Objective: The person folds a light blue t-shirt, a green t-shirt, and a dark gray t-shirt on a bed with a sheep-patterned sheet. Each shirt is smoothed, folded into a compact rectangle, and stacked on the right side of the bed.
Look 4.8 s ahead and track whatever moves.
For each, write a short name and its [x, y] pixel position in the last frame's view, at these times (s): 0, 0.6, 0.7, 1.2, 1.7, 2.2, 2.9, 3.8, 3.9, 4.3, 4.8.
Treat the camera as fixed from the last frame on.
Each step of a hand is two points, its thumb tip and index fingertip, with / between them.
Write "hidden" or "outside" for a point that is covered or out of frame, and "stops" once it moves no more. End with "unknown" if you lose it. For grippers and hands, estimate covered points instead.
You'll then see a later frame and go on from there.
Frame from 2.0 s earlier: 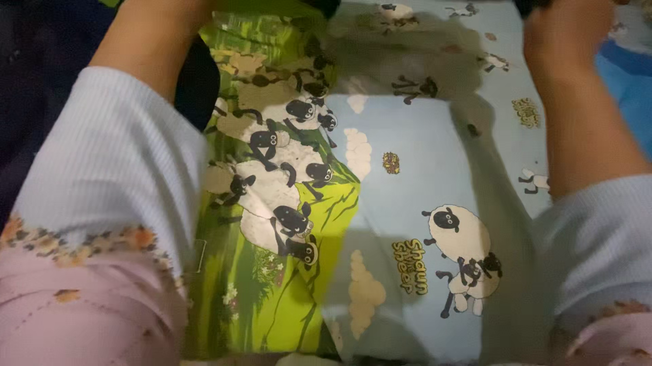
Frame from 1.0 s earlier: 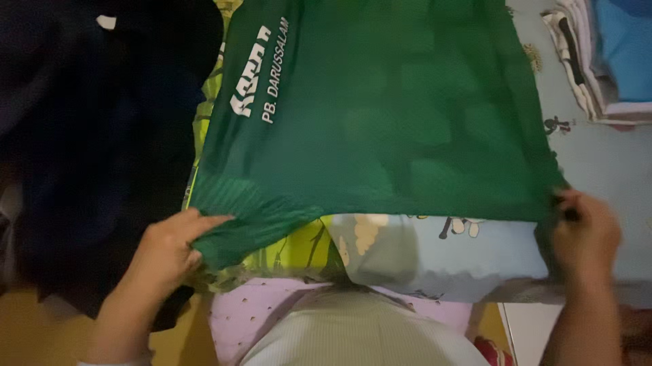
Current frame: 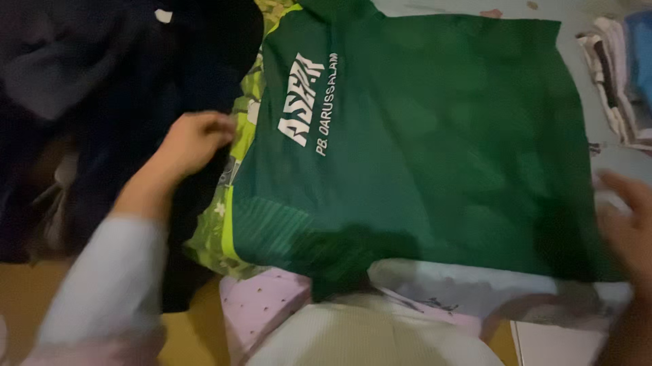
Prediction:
green t-shirt with neon trim: [418, 142] [404, 153] [398, 151] [395, 160] [393, 155] [399, 145] [399, 145] [376, 164] [377, 161] [387, 152] [383, 147]
left hand: [226, 139]/[229, 130] [267, 101]/[267, 95] [236, 100]/[235, 96] [241, 166]/[219, 145] [206, 166]/[206, 154] [294, 157]/[286, 127] [330, 89]/[319, 68] [245, 21]/[236, 18] [239, 17]/[232, 14] [353, 66]/[346, 38] [289, 47]/[282, 26]
right hand: [597, 215]/[596, 201] [384, 138]/[400, 113] [386, 138]/[402, 115] [386, 145]/[401, 122] [385, 140]/[400, 118] [396, 155]/[404, 127] [418, 111]/[431, 86] [542, 55]/[549, 50] [546, 57]/[555, 50] [425, 88]/[435, 63] [511, 57]/[527, 45]

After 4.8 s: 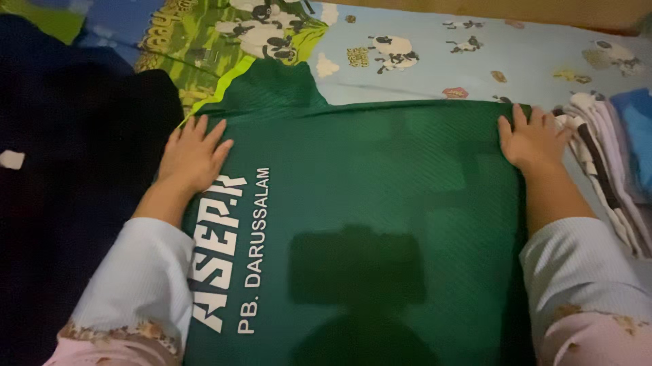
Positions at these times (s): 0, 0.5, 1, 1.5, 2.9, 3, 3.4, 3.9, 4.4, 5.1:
green t-shirt with neon trim: [362, 254] [361, 258] [361, 258] [361, 258] [359, 260] [358, 260] [360, 264] [350, 285] [360, 241] [368, 235]
left hand: [231, 144]/[223, 118] [209, 210]/[199, 174] [224, 358]/[220, 292] outside/[249, 359] [126, 248]/[118, 228] [134, 248]/[120, 240] [132, 234]/[120, 216] [122, 283]/[145, 275] [136, 317]/[140, 304] [155, 306]/[141, 303]
right hand: [503, 119]/[519, 101] [479, 199]/[499, 170] [475, 310]/[487, 265] outside/[405, 327] outside outside outside outside [312, 205]/[310, 206] outside

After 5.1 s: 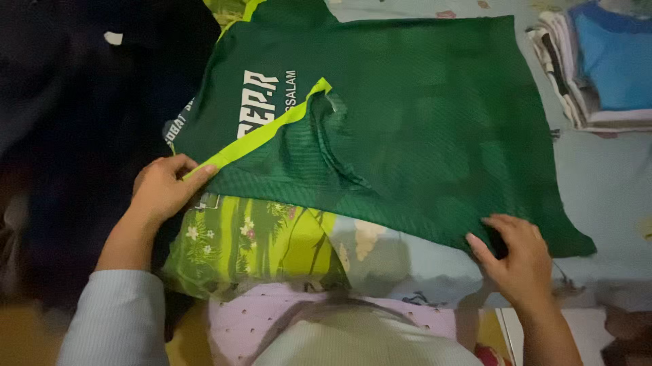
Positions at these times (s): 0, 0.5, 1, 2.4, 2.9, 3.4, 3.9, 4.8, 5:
green t-shirt with neon trim: [377, 127] [374, 123] [371, 124] [371, 109] [362, 99] [379, 159] [370, 188] [352, 183] [355, 187]
left hand: [212, 173]/[197, 176] [198, 171]/[190, 177] [277, 145]/[252, 137] [178, 163]/[171, 159] [175, 159]/[172, 161] [150, 225]/[147, 223] [158, 272]/[147, 259] [162, 262]/[158, 262] [157, 268]/[155, 267]
right hand: [468, 238]/[488, 219] [482, 256]/[480, 223] [560, 208]/[550, 199] [565, 137]/[565, 134] [536, 143]/[562, 146] [598, 196]/[605, 200] unknown

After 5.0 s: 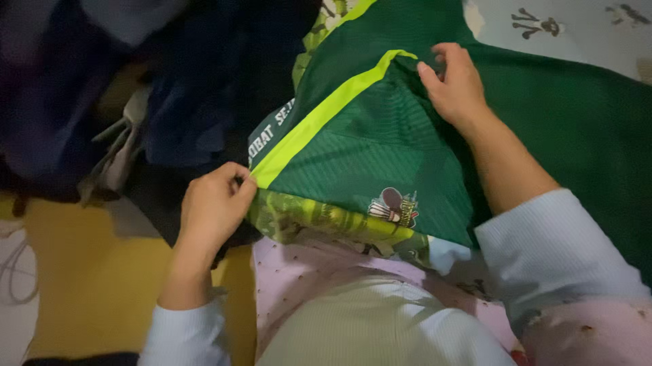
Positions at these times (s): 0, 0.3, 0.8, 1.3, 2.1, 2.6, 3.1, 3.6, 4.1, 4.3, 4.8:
green t-shirt with neon trim: [448, 153] [460, 157] [466, 145] [461, 144] [463, 151] [477, 159] [474, 169] [476, 169] [480, 158] stops
left hand: [252, 179]/[248, 179] [252, 184]/[239, 188] [240, 177]/[228, 176] [228, 179]/[219, 182] [234, 180]/[222, 178] [289, 73]/[282, 59] [396, 73]/[382, 62] [361, 66]/[355, 46] [334, 91]/[330, 87] [332, 93]/[327, 89] [319, 120]/[310, 112]
right hand: [421, 73]/[436, 54] [482, 166]/[498, 162] [560, 189]/[575, 193] [597, 204]/[631, 211] outside [567, 209]/[582, 197] [423, 118]/[434, 111] [441, 89]/[438, 72] [388, 130]/[398, 100] [388, 117]/[398, 88] [370, 92]/[380, 61]

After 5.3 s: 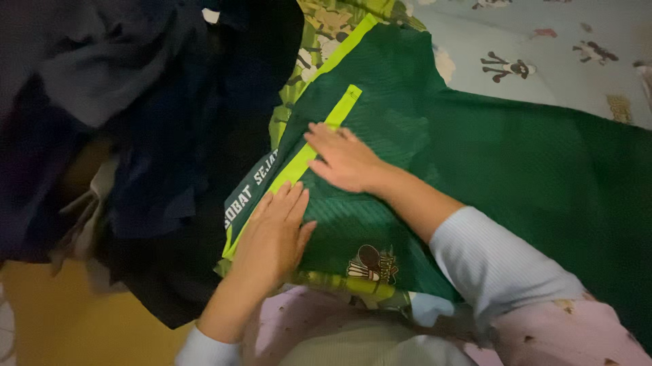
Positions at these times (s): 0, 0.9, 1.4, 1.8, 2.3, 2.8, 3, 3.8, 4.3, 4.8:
green t-shirt with neon trim: [448, 193] [445, 195] [449, 206] [462, 204] [462, 204] [441, 202] [442, 202] [440, 198] stops
left hand: [310, 223]/[304, 190] [346, 220]/[342, 186] [306, 201]/[313, 176] [342, 214]/[343, 178] [317, 211]/[320, 185] [292, 131]/[290, 118] [296, 128]/[296, 125] [302, 93]/[279, 95] [297, 109]/[294, 114] [257, 130]/[262, 128]
right hand: [310, 167]/[308, 137] [382, 129]/[393, 104] [379, 242]/[370, 228] [397, 239]/[408, 197] [494, 248]/[516, 213] [446, 186]/[458, 157] [439, 181]/[449, 153] stops

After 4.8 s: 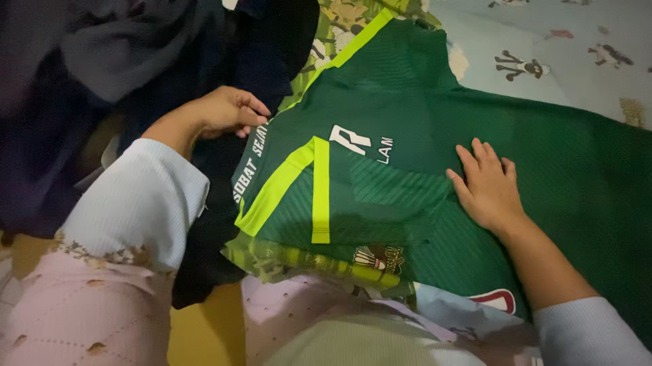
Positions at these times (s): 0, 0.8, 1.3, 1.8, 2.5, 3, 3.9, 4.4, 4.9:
green t-shirt with neon trim: [443, 193] [432, 182] [424, 175] [435, 189] [447, 215] [454, 222] [464, 212] [446, 207] [442, 210]
left hand: [265, 120]/[270, 117] [287, 113]/[279, 113] [288, 114]/[281, 114] [286, 114]/[279, 113] [284, 111]/[280, 111] [281, 107]/[278, 105] [439, 225]/[430, 180] [407, 207]/[409, 190] [394, 217]/[407, 203]
right hand: [453, 175]/[463, 147] [308, 130]/[302, 113] [315, 95]/[308, 85] [425, 45]/[425, 31] [367, 235]/[356, 216] [317, 272]/[306, 247] [513, 191]/[512, 181] outside outside

